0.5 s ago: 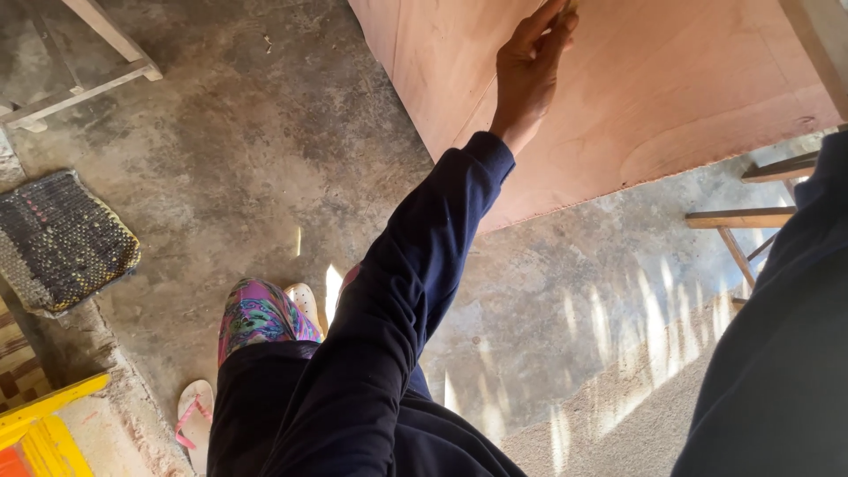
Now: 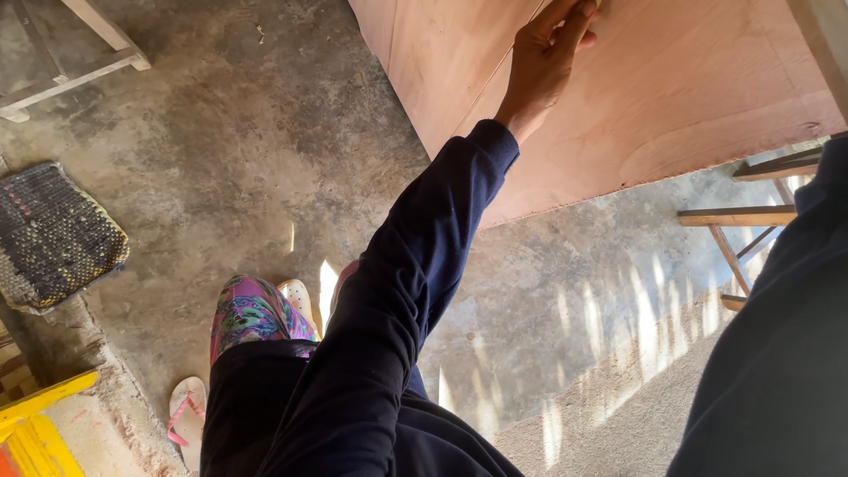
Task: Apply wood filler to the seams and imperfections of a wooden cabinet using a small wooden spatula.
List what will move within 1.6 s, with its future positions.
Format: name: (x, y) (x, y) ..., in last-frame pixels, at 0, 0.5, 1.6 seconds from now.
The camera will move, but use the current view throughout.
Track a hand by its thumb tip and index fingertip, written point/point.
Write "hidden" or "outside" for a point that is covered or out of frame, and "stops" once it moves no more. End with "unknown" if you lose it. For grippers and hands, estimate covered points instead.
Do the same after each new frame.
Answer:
small wooden spatula: (599, 8) (619, 26) (672, 102)
left hand: (590, 14)/outside (588, 46)/(614, 5) (631, 133)/(772, 143)

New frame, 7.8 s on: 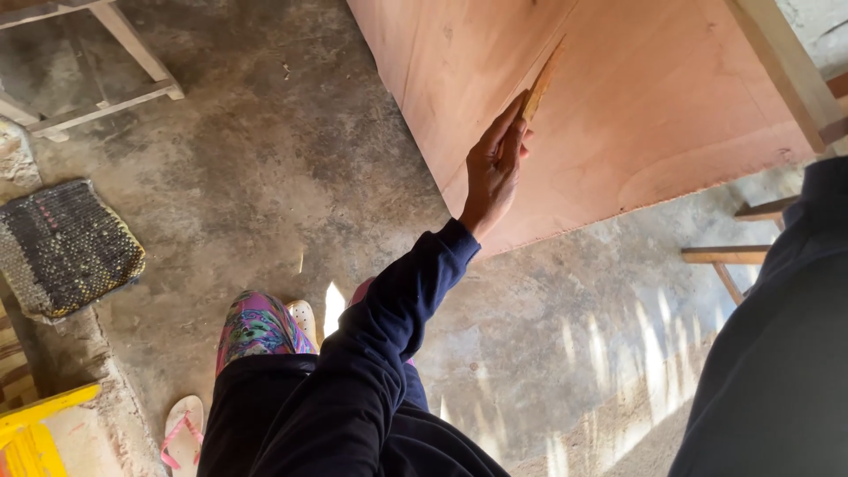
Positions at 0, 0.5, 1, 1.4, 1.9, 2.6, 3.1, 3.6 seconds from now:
small wooden spatula: (535, 95) (521, 207) (429, 197) (480, 239) (535, 196) (565, 202) (560, 195) (542, 192)
small wooden board with filler: hidden hidden outside (697, 260) (697, 272) (718, 278) (716, 271) (690, 261)
left hand: (522, 130)/(523, 99) (506, 215)/(514, 199) (414, 224)/(425, 199) (476, 241)/(532, 247) (517, 192)/(618, 222) (549, 212)/(646, 234) (550, 207)/(640, 229) (552, 221)/(608, 232)

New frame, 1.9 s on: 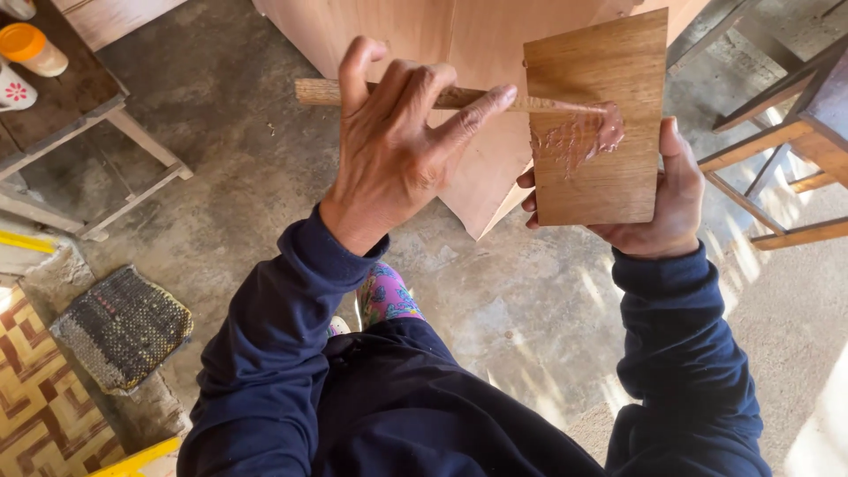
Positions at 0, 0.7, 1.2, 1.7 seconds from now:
small wooden spatula: (453, 98) (476, 96) (472, 95) (462, 100)
small wooden board with filler: (596, 122) (614, 122) (609, 116) (590, 118)
left hand: (445, 105)/(507, 90) (473, 113)/(531, 93) (474, 111)/(529, 94) (480, 122)/(515, 109)
right hand: (680, 116)/(562, 106) (702, 111)/(587, 101) (697, 108)/(580, 98) (676, 101)/(560, 107)

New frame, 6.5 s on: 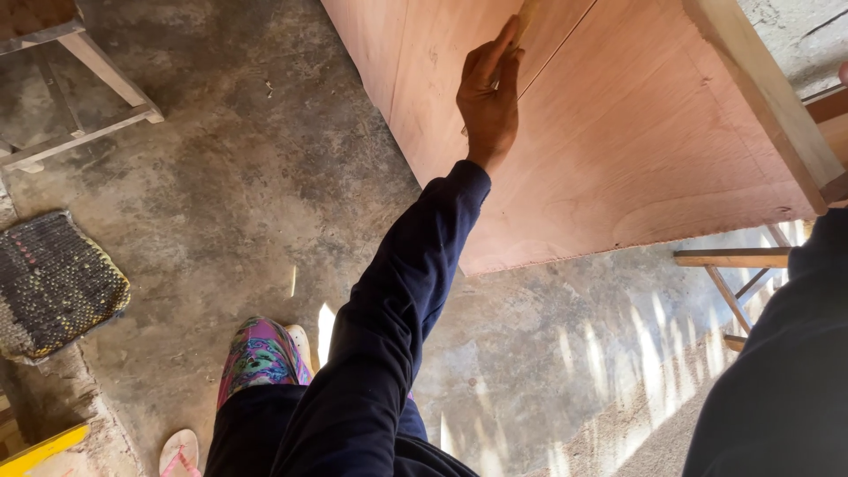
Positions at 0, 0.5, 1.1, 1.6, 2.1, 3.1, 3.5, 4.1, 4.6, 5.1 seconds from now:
small wooden spatula: (522, 24) (487, 56) outside (462, 115) (380, 242) (178, 97) hidden hidden outside outside
small wooden board with filler: hidden hidden outside (833, 60) (704, 94) (328, 191) outside outside outside outside
left hand: (517, 55)/(512, 24) (481, 81)/(488, 56) outside (452, 129)/(465, 120) (371, 267)/(381, 247) (153, 105)/(163, 59) unknown

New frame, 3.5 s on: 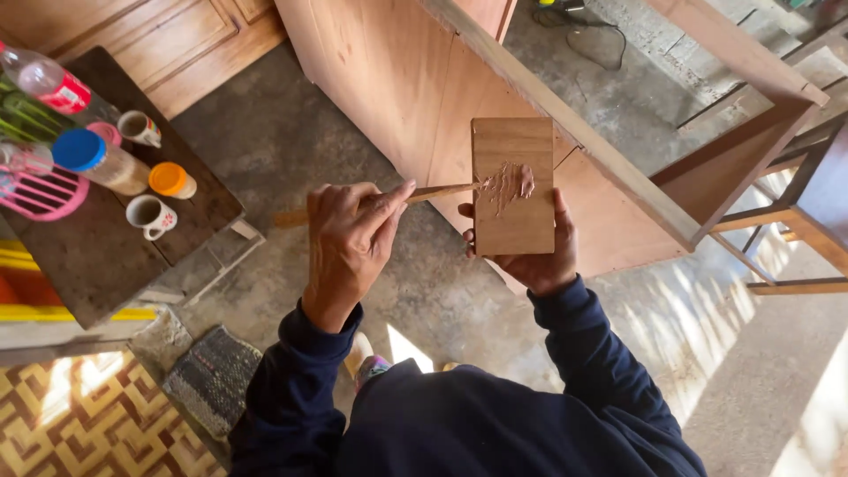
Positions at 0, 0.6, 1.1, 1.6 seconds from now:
small wooden spatula: (384, 200) (297, 85) (330, 99) (338, 97)
small wooden board with filler: (513, 186) (405, 164) (402, 186) (398, 188)
left hand: (404, 207)/(409, 180) (325, 117)/(339, 98) (352, 132)/(365, 119) (359, 136)/(365, 126)
right hand: (559, 188)/(486, 182) (448, 175)/(386, 153) (442, 197)/(384, 172) (437, 197)/(384, 176)

